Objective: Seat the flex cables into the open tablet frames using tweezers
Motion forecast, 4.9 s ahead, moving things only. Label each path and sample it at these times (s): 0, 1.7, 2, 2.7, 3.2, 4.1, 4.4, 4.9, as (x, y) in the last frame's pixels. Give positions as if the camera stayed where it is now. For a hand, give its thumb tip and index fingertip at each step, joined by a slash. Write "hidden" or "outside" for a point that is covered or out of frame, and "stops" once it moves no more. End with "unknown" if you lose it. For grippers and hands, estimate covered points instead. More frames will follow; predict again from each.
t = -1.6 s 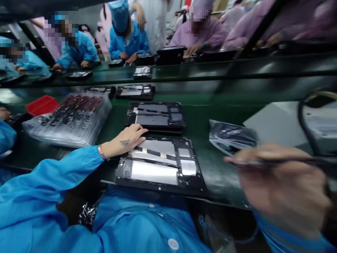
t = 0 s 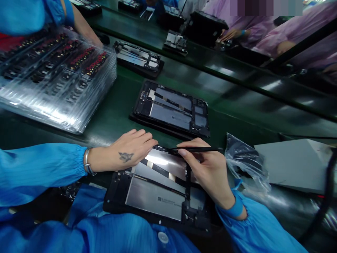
black tweezers: (196, 149) hidden hidden (183, 148) (164, 176) (153, 170) (157, 177) (176, 158)
thin black flex cable: hidden (56, 50) (62, 46) (161, 136) (149, 158) (137, 178) (138, 167) (150, 159)
left hand: (147, 148)/(151, 147) (51, 53)/(49, 49) (53, 52)/(62, 55) (157, 180)/(160, 171) (144, 175)/(135, 176) (24, 180)/(30, 183) (140, 168)/(149, 155) (151, 173)/(141, 181)

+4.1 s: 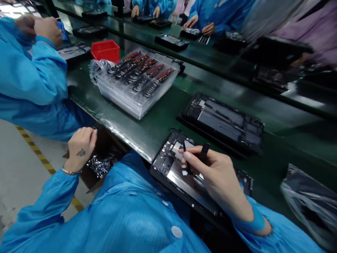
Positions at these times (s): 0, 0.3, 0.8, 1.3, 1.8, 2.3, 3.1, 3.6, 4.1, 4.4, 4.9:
black tweezers: (203, 153) (209, 156) (232, 144) (239, 145) (238, 144) (237, 153) (230, 160) (223, 156) (219, 152) (225, 150) (284, 146)
thin black flex cable: (185, 156) (193, 145) (204, 142) (204, 146) (202, 148) (198, 154) (205, 153) (193, 159) (184, 163) (185, 156) (237, 129)
left hand: (99, 136)/(99, 140) (201, 140)/(203, 140) (202, 153)/(188, 159) (220, 140)/(206, 139) (211, 140)/(207, 140) (205, 138)/(205, 139) (209, 148)/(207, 148) (113, 133)/(116, 131) (109, 133)/(112, 133) (131, 137)/(134, 131) (230, 134)/(214, 137)
right hand: (183, 152)/(182, 157) (189, 150)/(186, 155) (208, 141)/(204, 143) (215, 140)/(208, 145) (213, 140)/(208, 148) (215, 146)/(210, 153) (210, 150)/(203, 156) unknown

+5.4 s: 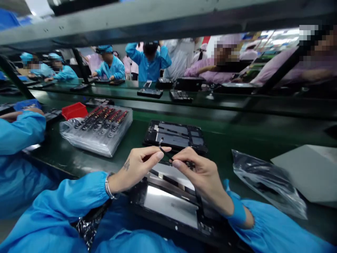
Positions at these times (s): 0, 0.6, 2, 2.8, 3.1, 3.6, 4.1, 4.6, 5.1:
black tweezers: (190, 164) (199, 177) (190, 174) (191, 174) (197, 175) (196, 175) (196, 176) (193, 176) (190, 176)
thin black flex cable: (165, 154) (178, 167) (183, 167) (184, 168) (185, 167) (183, 166) stops
left hand: (164, 153)/(168, 156) (161, 166)/(166, 163) (166, 168)/(174, 166) (167, 172)/(176, 168) (168, 172)/(177, 165) (166, 175)/(177, 168) stops
right hand: (173, 159)/(172, 163) (194, 175)/(192, 182) (192, 174)/(189, 178) (192, 173)/(190, 178) (194, 173)/(192, 178) (194, 173)/(194, 178) stops

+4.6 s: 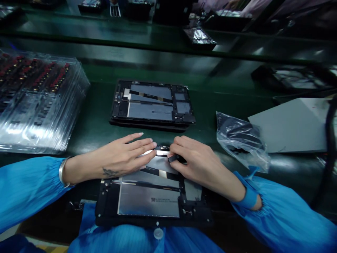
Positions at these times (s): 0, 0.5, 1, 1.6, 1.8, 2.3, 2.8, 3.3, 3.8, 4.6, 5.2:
black tweezers: (174, 158) (170, 158) (283, 206) outside outside (175, 228) (213, 209) (253, 189) (240, 181) (192, 231) (165, 212)
open black tablet frame: (154, 185) (154, 185) (154, 185) (152, 177) (151, 175) (154, 168) hidden (187, 164) (183, 161) (163, 193) (152, 185)
thin black flex cable: (162, 154) (162, 154) (171, 167) (171, 167) (171, 167) (171, 167) hidden hidden hidden hidden hidden
left hand: (144, 165)/(155, 155) (141, 163)/(155, 154) (153, 158)/(164, 154) (154, 139)/(153, 143) (155, 141)/(150, 143) (170, 138)/(160, 131) unknown
right hand: (174, 154)/(175, 160) (172, 154)/(176, 158) (254, 179)/(218, 168) outside/(123, 237) outside/(128, 226) (158, 239)/(146, 234) unknown

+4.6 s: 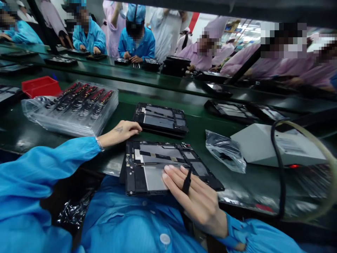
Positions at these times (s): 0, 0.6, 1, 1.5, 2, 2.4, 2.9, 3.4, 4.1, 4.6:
black tweezers: (187, 183) (169, 186) (209, 184) (198, 153) (207, 136) (192, 127) (299, 166) (272, 167) (251, 159) (254, 160)
open black tablet frame: (168, 167) (160, 166) (169, 137) (164, 89) (161, 92) (160, 88) stops
open black tablet frame: (161, 118) (161, 118) (161, 118) (161, 118) (161, 118) (163, 116) (146, 163) (150, 162) (156, 162) (156, 162)
left hand: (141, 133)/(143, 133) (133, 147)/(132, 137) (146, 120)/(136, 103) (157, 72)/(155, 76) (148, 85)/(144, 85) (145, 104)/(139, 100) (131, 133)/(129, 114) unknown
right hand: (177, 189)/(165, 177) (166, 192)/(151, 182) (182, 178)/(178, 178) (188, 157)/(181, 151) (196, 132)/(195, 124) (187, 121)/(184, 121) (315, 160)/(271, 145) (256, 159)/(252, 158) (242, 155)/(238, 155) (243, 155)/(241, 155)

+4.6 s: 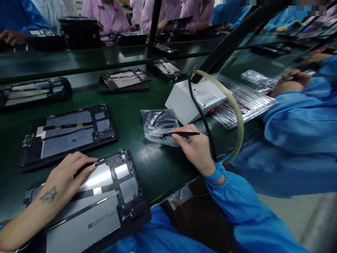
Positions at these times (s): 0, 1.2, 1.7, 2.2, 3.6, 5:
black tweezers: (182, 134) outside outside hidden (93, 166) hidden
left hand: (95, 166)/(96, 161) (258, 181)/(261, 171) (273, 196)/(271, 165) (68, 182)/(78, 170) (69, 189)/(82, 178) (49, 188)/(58, 177)
right hand: (173, 134)/(172, 133) outside outside unknown

